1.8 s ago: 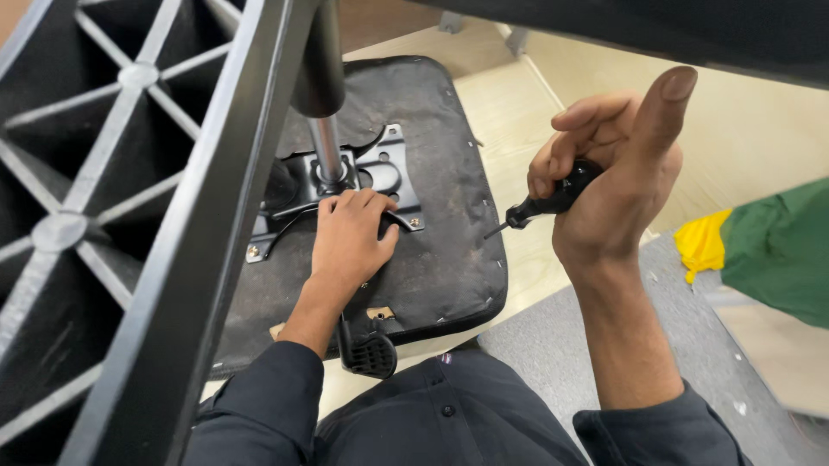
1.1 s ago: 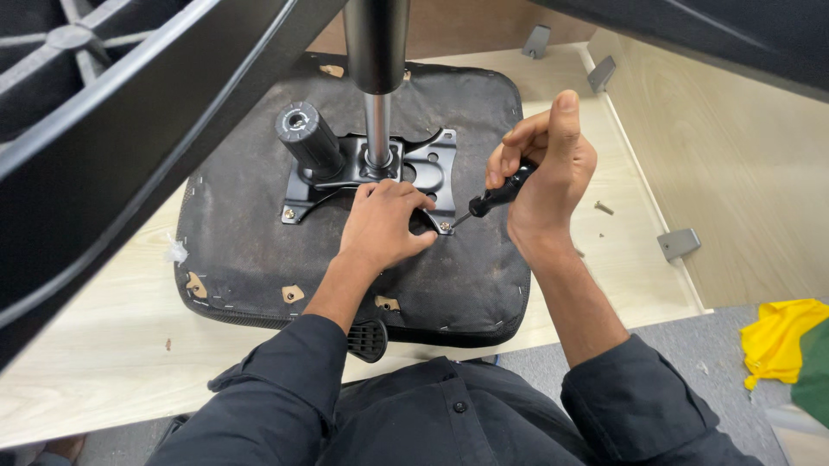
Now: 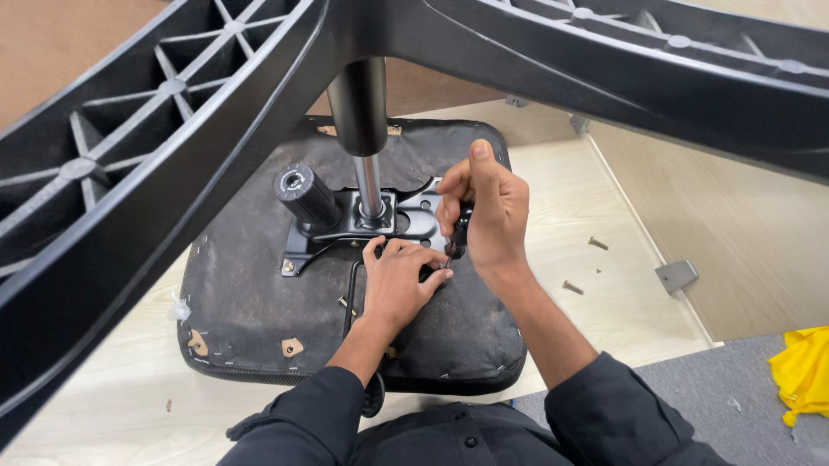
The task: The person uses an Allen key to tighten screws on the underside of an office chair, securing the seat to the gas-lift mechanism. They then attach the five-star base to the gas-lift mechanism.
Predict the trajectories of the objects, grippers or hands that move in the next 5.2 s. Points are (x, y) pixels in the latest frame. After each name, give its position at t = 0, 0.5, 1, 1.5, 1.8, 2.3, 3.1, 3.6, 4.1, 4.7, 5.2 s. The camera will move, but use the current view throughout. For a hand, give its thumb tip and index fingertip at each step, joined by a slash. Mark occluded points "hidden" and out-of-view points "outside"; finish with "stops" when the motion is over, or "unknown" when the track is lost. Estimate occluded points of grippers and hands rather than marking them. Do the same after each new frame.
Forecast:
left hand: (450, 275)/(444, 266) (447, 276)/(442, 272) (451, 272)/(442, 270) (448, 277)/(433, 263) (448, 272)/(430, 262) (453, 276)/(445, 269) (453, 280)/(445, 273) (443, 269)/(433, 249) (444, 255)/(441, 241) (437, 241)/(437, 234) (442, 227)/(441, 220)
right hand: (485, 148)/(446, 195) (478, 160)/(449, 197) (440, 176)/(432, 211) (440, 171)/(431, 207) (439, 174)/(429, 207) (440, 172)/(432, 206) (463, 178)/(448, 205) (475, 177)/(469, 206) (467, 172)/(465, 187) (445, 186)/(449, 198) (464, 175)/(464, 190)

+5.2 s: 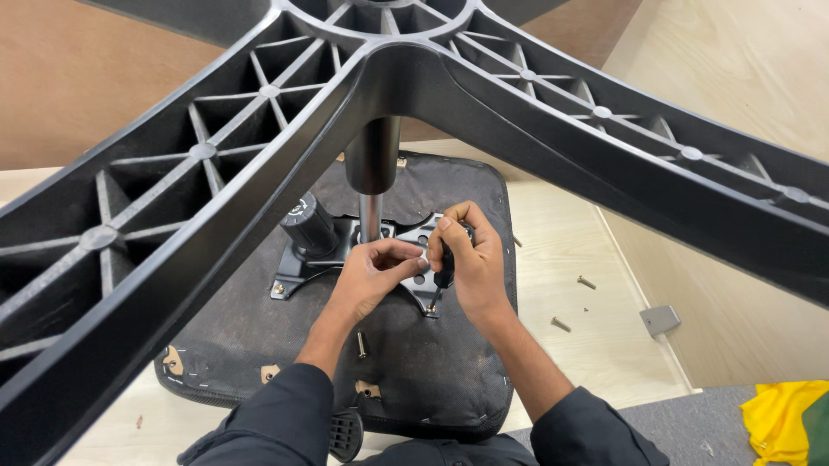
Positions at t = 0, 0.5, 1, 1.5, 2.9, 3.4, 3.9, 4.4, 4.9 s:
black-handled screwdriver: (444, 268) (441, 272) (440, 272) (438, 274) (432, 265) stops
left hand: (422, 263)/(422, 255) (428, 298)/(433, 280) (433, 302)/(433, 283) (436, 300)/(435, 292) (429, 295)/(421, 289) (425, 290)/(429, 277) (428, 291)/(421, 281) (426, 290)/(435, 264) (426, 291)/(432, 266)
right hand: (446, 219)/(445, 232) (438, 233)/(441, 247) (432, 235)/(437, 247) (427, 240)/(436, 242) (414, 242)/(420, 241) (413, 244)/(415, 231) (417, 242)/(422, 225) (424, 235)/(431, 222) (424, 231)/(426, 223)

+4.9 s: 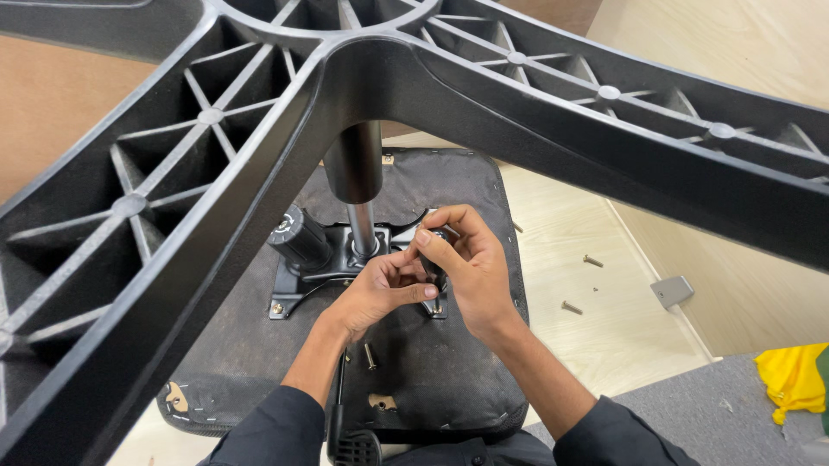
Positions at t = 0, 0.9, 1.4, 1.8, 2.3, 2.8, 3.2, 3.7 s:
left hand: (432, 295)/(436, 269) (430, 292)/(428, 281) (441, 288)/(427, 285) (432, 289)/(428, 280) (435, 287)/(420, 283) (430, 287)/(439, 270) stops
right hand: (425, 235)/(425, 226) (427, 231)/(426, 227) (426, 232)/(420, 225) (430, 227)/(418, 224) (424, 230)/(426, 216) (432, 227)/(423, 220) (438, 235)/(433, 223) (444, 232)/(422, 228)

